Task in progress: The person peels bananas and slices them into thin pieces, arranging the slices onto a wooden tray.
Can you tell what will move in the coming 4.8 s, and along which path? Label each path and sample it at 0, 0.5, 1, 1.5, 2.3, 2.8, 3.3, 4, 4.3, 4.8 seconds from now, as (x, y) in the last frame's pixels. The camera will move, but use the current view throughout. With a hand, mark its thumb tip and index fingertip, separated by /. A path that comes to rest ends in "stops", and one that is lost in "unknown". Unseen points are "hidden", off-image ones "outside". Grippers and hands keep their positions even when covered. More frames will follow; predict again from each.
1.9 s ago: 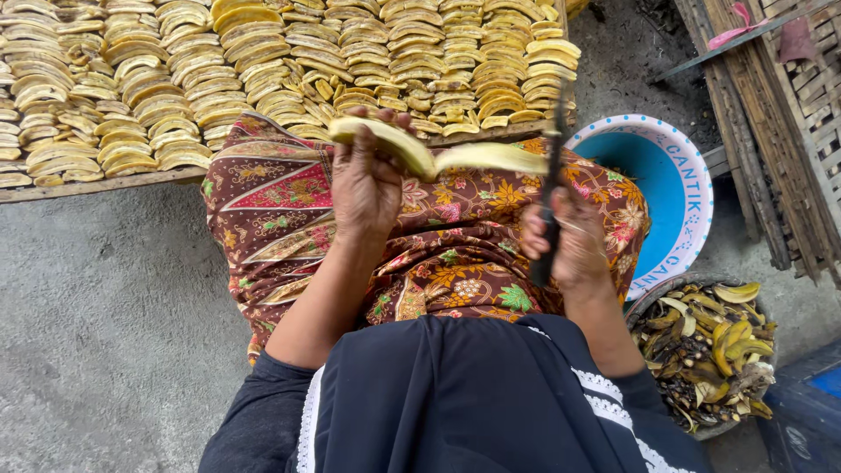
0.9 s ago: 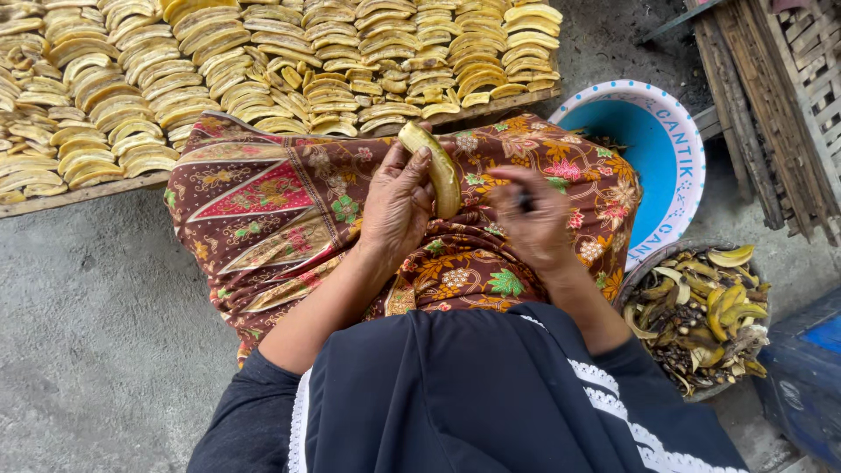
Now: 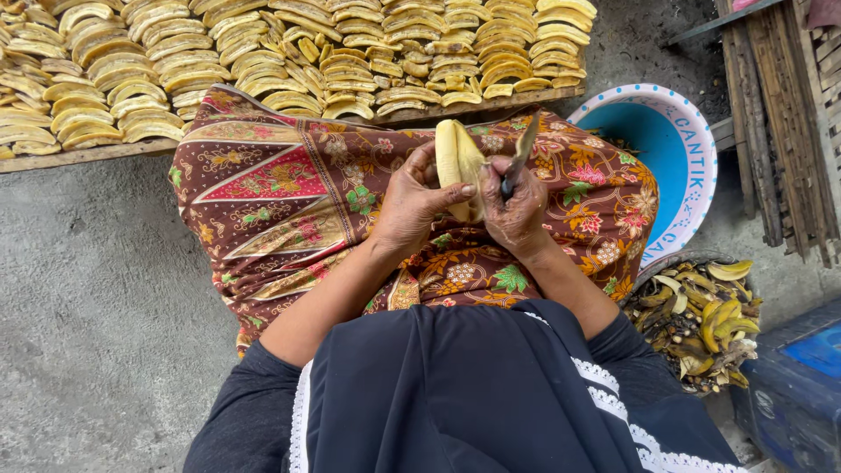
black-handled knife: (520, 158) (685, 127) (492, 160) (602, 236) (561, 195) (468, 210) (458, 195) (440, 168) (432, 156) (419, 137)
small ripe banana: (456, 167) (439, 164) (456, 193) (437, 175) (432, 160) (411, 143) (414, 147) (430, 160) (440, 166) (447, 171)
left hand: (470, 188)/(455, 140) (449, 177)/(453, 132) (454, 174)/(478, 148) (425, 134)/(468, 143) (400, 120)/(444, 123) (406, 123)/(410, 116) (407, 121)/(412, 116) (387, 113)/(403, 101) (400, 124)/(413, 115) (396, 131)/(424, 119)
right hand: (485, 169)/(489, 165) (602, 154)/(602, 154) (506, 175)/(508, 154) (519, 253)/(518, 243) (483, 214)/(491, 219) (463, 226)/(474, 226) (453, 214)/(460, 208) (445, 204)/(440, 178) (441, 193)/(438, 178) (443, 194)/(440, 173)

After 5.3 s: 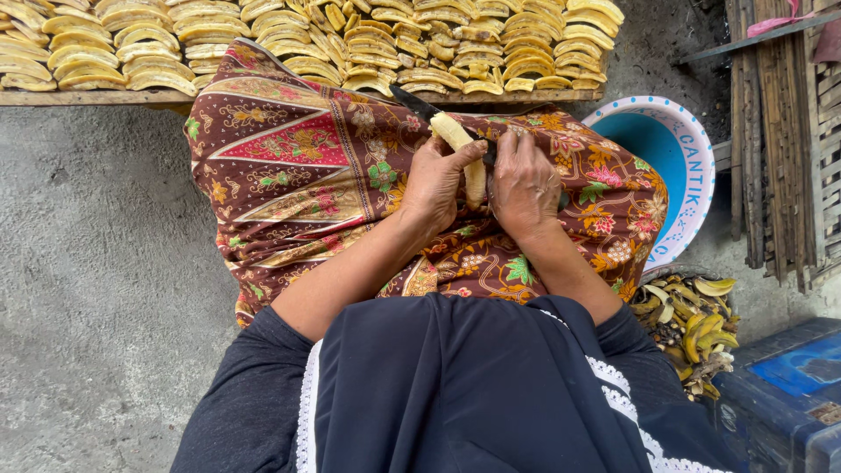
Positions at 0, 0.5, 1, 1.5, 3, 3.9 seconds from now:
black-handled knife: (460, 131) (520, 191) (499, 180) (642, 129) (642, 233) (643, 204)
small ripe banana: (467, 155) (444, 154) (447, 162) (449, 179) (480, 179) (482, 177)
left hand: (480, 145)/(473, 135) (459, 140)/(468, 124) (450, 123)/(491, 127) (438, 111)/(507, 144) (475, 162)/(485, 150) (485, 165)/(487, 149)
right hand: (506, 157)/(510, 148) (487, 192)/(489, 175) (478, 182)/(482, 176) (549, 166)/(557, 158) (650, 219)/(647, 219) (660, 223)/(664, 223)

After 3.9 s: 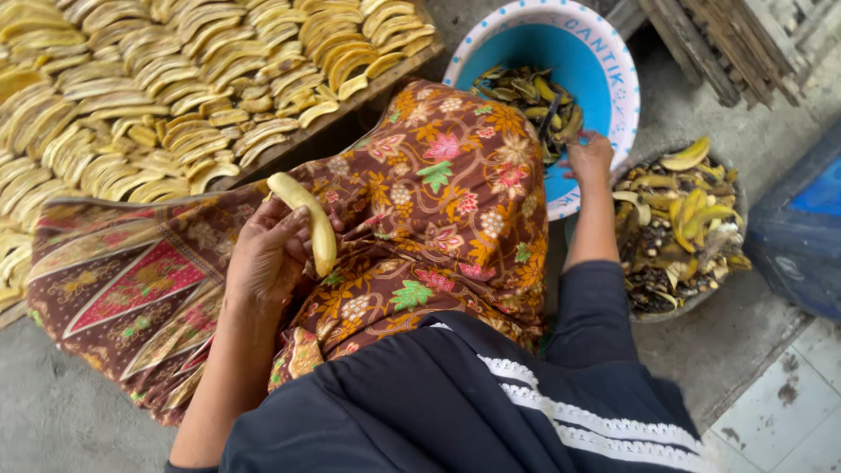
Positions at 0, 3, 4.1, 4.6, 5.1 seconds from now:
black-handled knife: (549, 121) (549, 121) (549, 121) (542, 139) (478, 122)
left hand: (303, 209)/(305, 190) (255, 125)/(262, 117) (239, 157)/(240, 149) (246, 177)/(247, 170) (280, 151)/(278, 149)
right hand: (574, 131)/(580, 127) outside (554, 144)/(558, 145) (512, 184)/(540, 173) (466, 167)/(473, 151)

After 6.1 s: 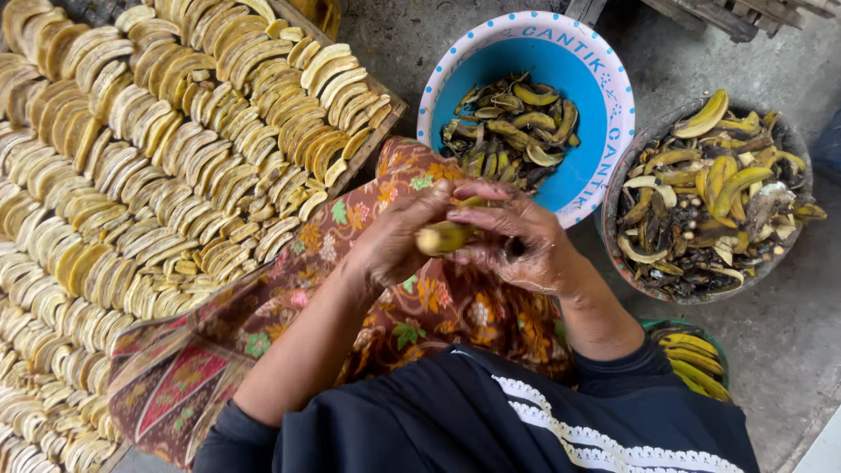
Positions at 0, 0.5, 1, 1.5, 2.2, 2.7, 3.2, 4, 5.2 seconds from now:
black-handled knife: (514, 244) (578, 169) (453, 186) (470, 182) (599, 171) (514, 193) (543, 206) (700, 185) (456, 251)
small ripe banana: (451, 233) (443, 239) (458, 227) (463, 219) (368, 180) (458, 217) (463, 224) (434, 235) (397, 229)
left hand: (436, 193)/(462, 190) (458, 228)/(454, 191) (467, 232)/(450, 196) (441, 228)/(446, 193) (349, 165)/(336, 130) (442, 201)/(446, 172) (477, 229)/(469, 193) (443, 242)/(453, 192) (412, 195)/(411, 173)
right hand: (474, 250)/(482, 208) (554, 182)/(538, 166) (484, 243)/(483, 192) (488, 230)/(471, 190) (599, 190)/(586, 162) (477, 231)/(483, 214) (489, 237)/(496, 223) (576, 217)/(576, 209) (454, 286)/(459, 285)

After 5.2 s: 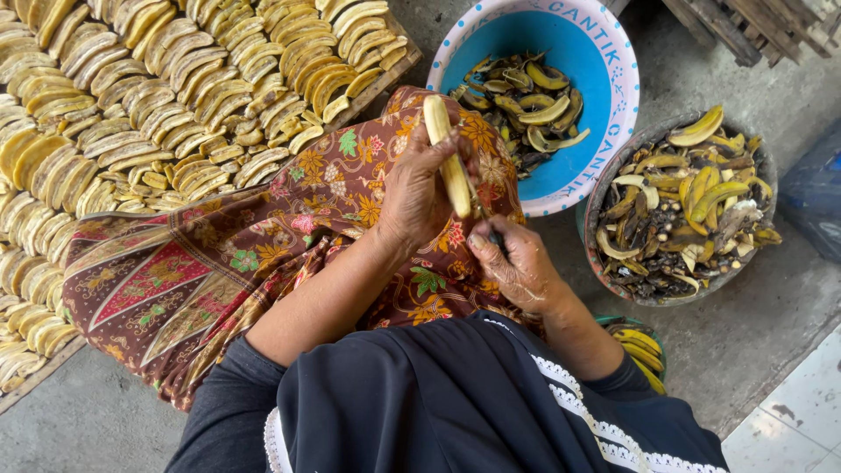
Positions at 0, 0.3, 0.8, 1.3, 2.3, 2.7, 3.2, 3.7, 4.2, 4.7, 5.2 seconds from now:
black-handled knife: (477, 208) (469, 194) (472, 191) (470, 176) hidden hidden (447, 113) (488, 120) (531, 148) (755, 246) (627, 88)
small ripe banana: (448, 158) (441, 139) (443, 139) (456, 153) (475, 178) (479, 181) (466, 173) (469, 195) (464, 190) (466, 175) (465, 192)
left hand: (453, 136)/(454, 116) (446, 117)/(446, 100) (446, 116)/(443, 101) (460, 134)/(457, 113) (440, 128)/(457, 113) (439, 135)/(463, 116) (484, 164)/(474, 131) (494, 175)/(496, 162) (451, 152)/(480, 133) (462, 148)/(466, 123) (489, 173)/(489, 131)
right hand: (473, 239)/(475, 241) (469, 239)/(468, 253) (470, 228)/(472, 241) (470, 217)/(469, 211) (462, 198)/(462, 189) (462, 194)/(459, 164) (501, 168)/(514, 161) (476, 164)/(484, 141) (484, 194)/(493, 180) (596, 242)/(600, 234) (545, 158)/(555, 147)

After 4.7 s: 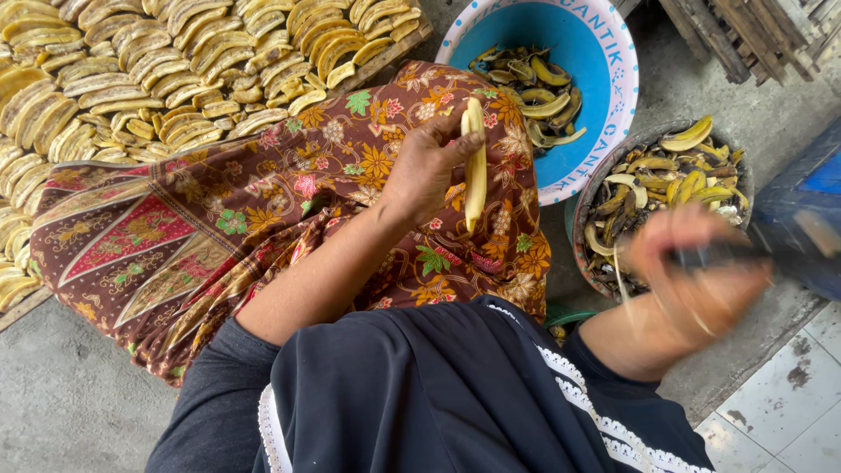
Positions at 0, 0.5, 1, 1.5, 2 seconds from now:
black-handled knife: (756, 256) (649, 95) (563, 138) (547, 163) (559, 118)
small ripe banana: (474, 164) (475, 181) (472, 176) (469, 160) (417, 152)
left hand: (476, 136)/(479, 112) (504, 164)/(505, 122) (464, 124)/(491, 118) (435, 100)/(479, 93) (413, 118)/(423, 99)
right hand: (603, 243)/(609, 234) (559, 156)/(569, 146) (511, 182)/(519, 177) (510, 206)/(519, 196) (549, 143)/(555, 142)

